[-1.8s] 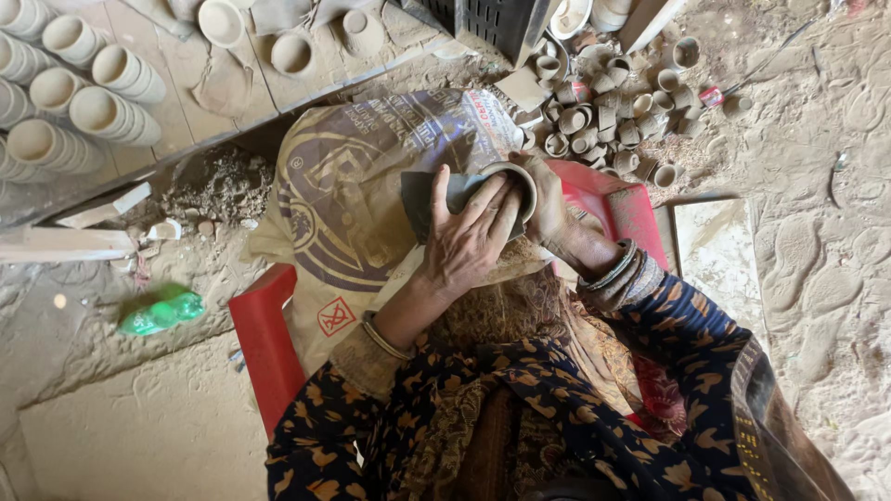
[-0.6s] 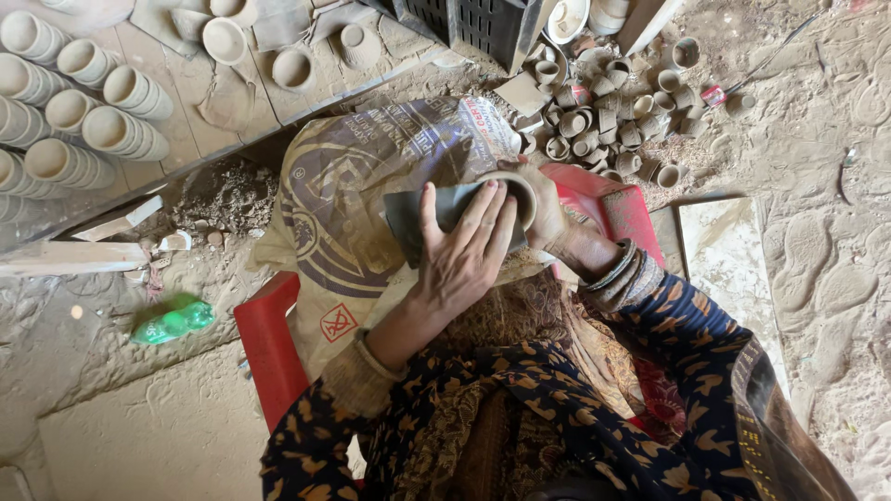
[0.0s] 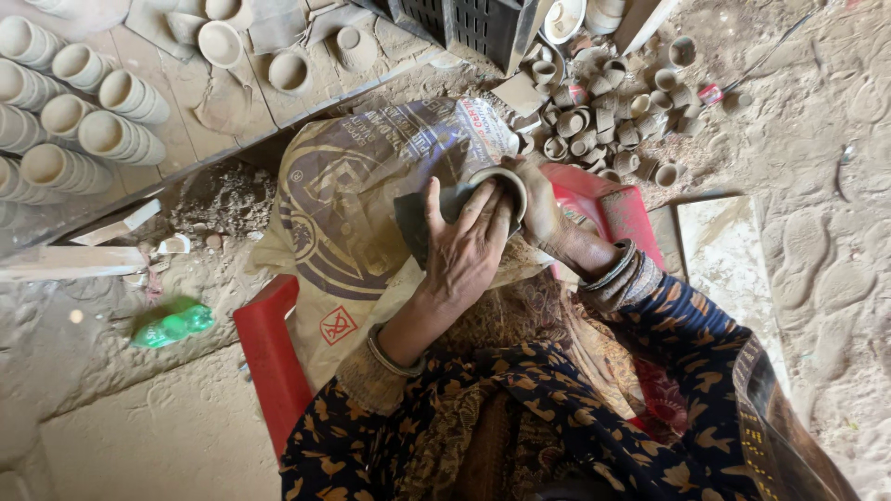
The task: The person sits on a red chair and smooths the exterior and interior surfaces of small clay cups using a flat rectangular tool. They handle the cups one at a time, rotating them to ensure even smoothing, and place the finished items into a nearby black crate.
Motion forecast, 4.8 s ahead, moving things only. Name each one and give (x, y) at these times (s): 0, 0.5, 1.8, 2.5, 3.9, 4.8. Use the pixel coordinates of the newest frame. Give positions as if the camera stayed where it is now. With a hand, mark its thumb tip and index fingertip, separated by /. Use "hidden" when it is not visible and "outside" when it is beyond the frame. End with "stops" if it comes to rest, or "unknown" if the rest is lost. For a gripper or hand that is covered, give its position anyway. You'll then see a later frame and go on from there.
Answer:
small ribbed clay cup: (498, 198) (488, 196) (505, 213) (507, 196) (518, 213) (498, 191)
flat rectangular sandpaper piece: (419, 217) (421, 215) (435, 219) (504, 229) (516, 241) (428, 238)
left hand: (500, 219)/(504, 195) (490, 215)/(496, 197) (502, 242)/(509, 220) (507, 234)/(504, 213) (513, 236)/(517, 227) (406, 223)/(414, 203)
right hand: (518, 155)/(490, 168) (511, 163)/(482, 170) (520, 170)/(482, 192) (514, 179)/(492, 175) (538, 161)/(511, 188) (535, 170)/(492, 162)

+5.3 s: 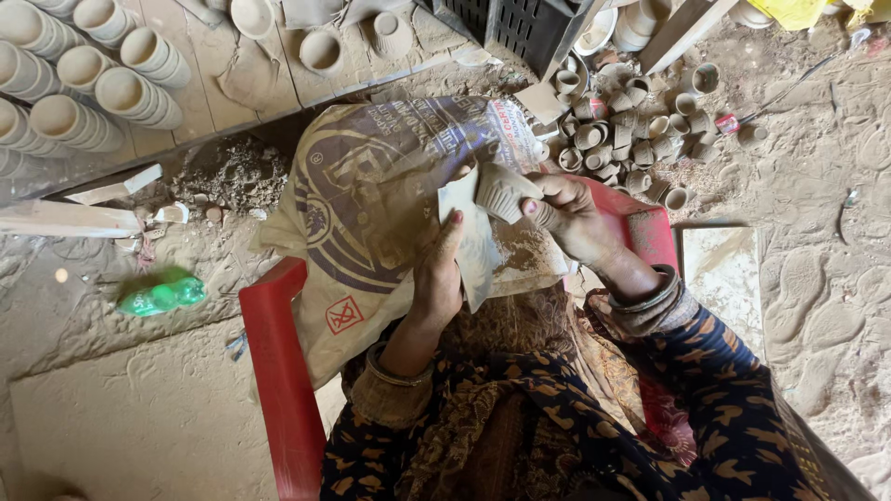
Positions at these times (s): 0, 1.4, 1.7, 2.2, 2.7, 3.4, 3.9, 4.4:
small ribbed clay cup: (507, 193) (510, 218) (481, 229) (494, 205) (497, 203) (508, 211) (509, 206) (498, 214)
flat rectangular sandpaper piece: (469, 237) (466, 214) (463, 191) (448, 234) (447, 233) (461, 239) (470, 218) (454, 222)
left hand: (447, 213)/(464, 191) (507, 214)/(496, 171) (456, 192)/(468, 192) (427, 212)/(448, 213) (414, 215)/(441, 201) (491, 226)/(491, 195) (486, 211)/(477, 174) (453, 229)/(456, 188)
right hand: (522, 202)/(512, 194) (517, 230)/(502, 224) (496, 258)/(488, 243) (508, 235)/(503, 219) (510, 233)/(504, 217) (509, 235)/(499, 219) (512, 230)/(504, 223) (512, 245)/(503, 222)

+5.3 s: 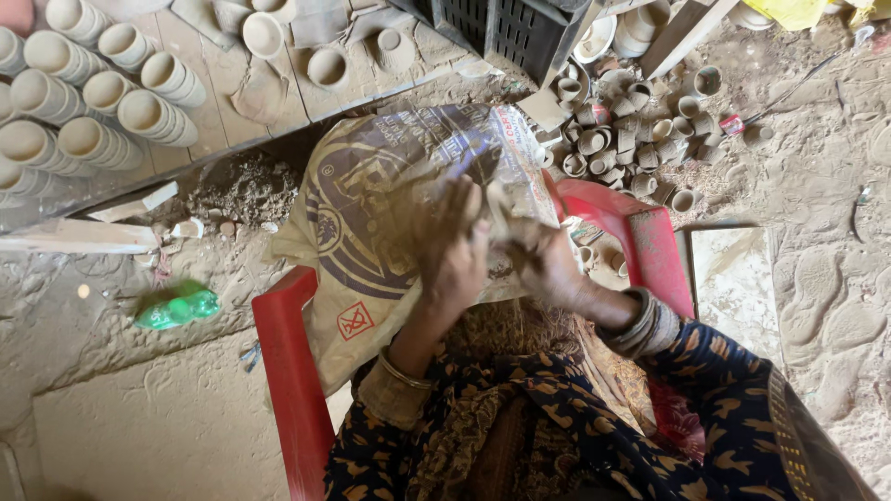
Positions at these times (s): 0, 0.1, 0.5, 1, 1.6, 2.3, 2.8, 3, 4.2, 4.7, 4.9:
small ribbed clay cup: (498, 217) (490, 220) (492, 219) (495, 215) (499, 210) (502, 212) (487, 229) (502, 226) (490, 236) (500, 240) (501, 232)
flat rectangular sandpaper piece: (462, 223) (461, 220) (464, 220) (439, 225) (454, 247) (460, 245) (439, 227) (439, 255) (453, 227) (459, 240) (456, 244)
left hand: (486, 230)/(478, 194) (479, 220)/(477, 185) (484, 224)/(477, 186) (418, 227)/(444, 210) (494, 249)/(482, 211) (505, 241)/(484, 203) (431, 233)/(444, 231) (495, 255)/(484, 216) (445, 235)/(461, 209) (494, 241)/(481, 208) (487, 239)/(478, 205)
right hand: (503, 244)/(491, 241) (499, 246)/(491, 237) (503, 245)/(495, 234) (505, 244)/(499, 233) (508, 243)/(504, 227) (514, 237)/(506, 228) (508, 252)/(499, 238) (507, 248)/(493, 232) (497, 266)/(489, 253) (505, 257)/(493, 242) (502, 254)/(495, 244)

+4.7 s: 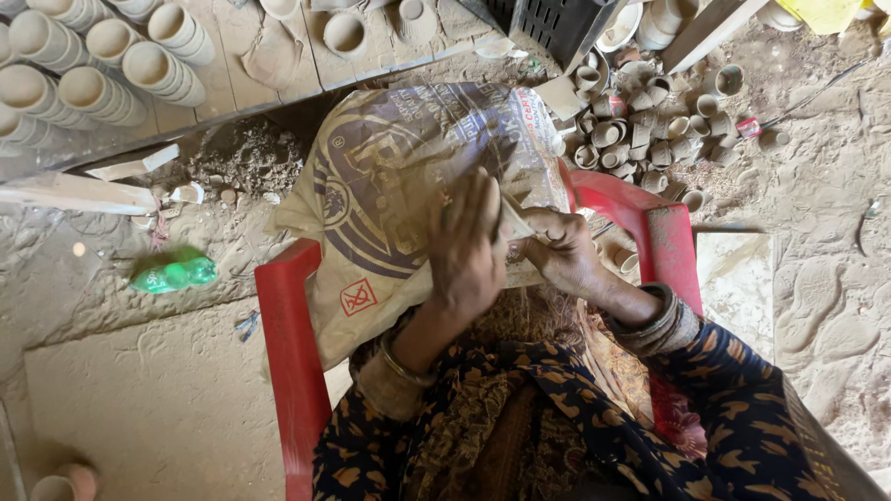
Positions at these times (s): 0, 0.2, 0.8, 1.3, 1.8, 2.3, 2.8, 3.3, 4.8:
flat rectangular sandpaper piece: (471, 217) (467, 221) (463, 203) (473, 214) (463, 243) (443, 221) (449, 237) (468, 213) (462, 213)
left hand: (507, 220)/(495, 184) (499, 218)/(491, 182) (465, 194)/(472, 209) (498, 206)/(497, 182) (507, 216)/(488, 179) (416, 208)/(439, 195) (509, 224)/(497, 188) (477, 214)/(483, 195) (471, 222)/(486, 211)

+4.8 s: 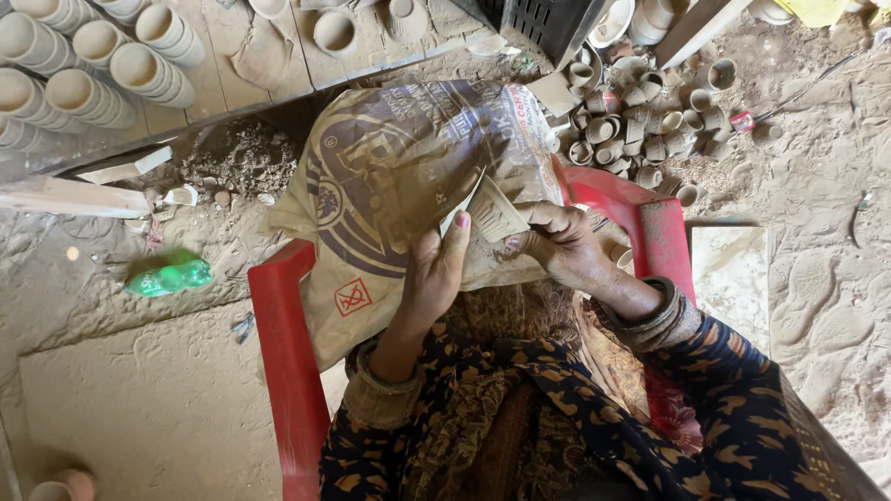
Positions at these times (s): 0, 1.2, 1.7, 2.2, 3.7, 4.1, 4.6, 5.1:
small ribbed clay cup: (496, 210) (507, 206) (499, 226) (496, 221) (566, 188) (573, 185) stops
flat rectangular sandpaper piece: (459, 213) (453, 234) (472, 217) (454, 214) (523, 195) (526, 182) (522, 170) (528, 169)
left hand: (468, 222)/(483, 211) (494, 230)/(490, 198) (499, 216)/(492, 181) (446, 201)/(466, 196) (510, 180)/(525, 136) (590, 224)/(593, 168) (576, 201)/(579, 148) (571, 195)/(577, 141)
right hand: (510, 242)/(501, 226) (513, 231)/(500, 216) (507, 247)/(493, 234) (518, 247)/(508, 229) (604, 133)/(579, 153) (556, 186)/(564, 147) (555, 172)/(566, 135) (557, 175)/(560, 141)

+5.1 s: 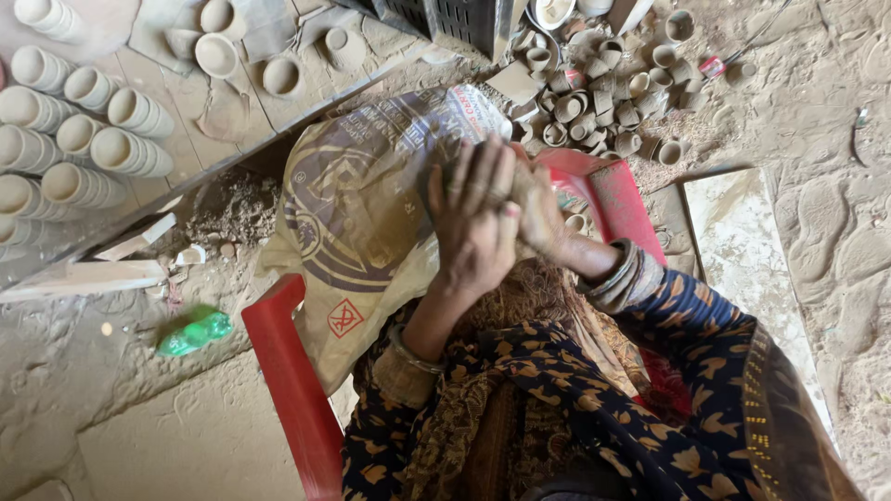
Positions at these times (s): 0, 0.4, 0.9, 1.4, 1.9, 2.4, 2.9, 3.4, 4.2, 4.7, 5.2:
small ribbed clay cup: (517, 186) (500, 203) (506, 206) (501, 224) (507, 214) (507, 212) (501, 223) (504, 211) (510, 224) stops
flat rectangular sandpaper piece: (457, 188) (466, 234) (455, 203) (425, 220) (464, 224) (446, 212) (420, 216) (422, 255) (408, 232) (451, 229) (455, 244)
left hand: (503, 204)/(496, 154) (499, 242)/(489, 199) (514, 239)/(513, 195) (432, 230)/(437, 180) (522, 246)/(521, 204) (502, 236)/(502, 196) (438, 222)/(433, 170) (457, 283)/(442, 216) (403, 243)/(409, 198) (507, 254)/(500, 210) (498, 255)/(499, 215)
right hand: (500, 185)/(499, 151) (506, 168)/(500, 160) (533, 159)/(489, 202) (546, 146)/(504, 208) (545, 140)/(500, 180) (530, 146)/(494, 183) (536, 153)/(505, 187) (539, 142)/(517, 176) (548, 157)/(515, 210) (549, 176)/(500, 208) (547, 157)/(500, 197)

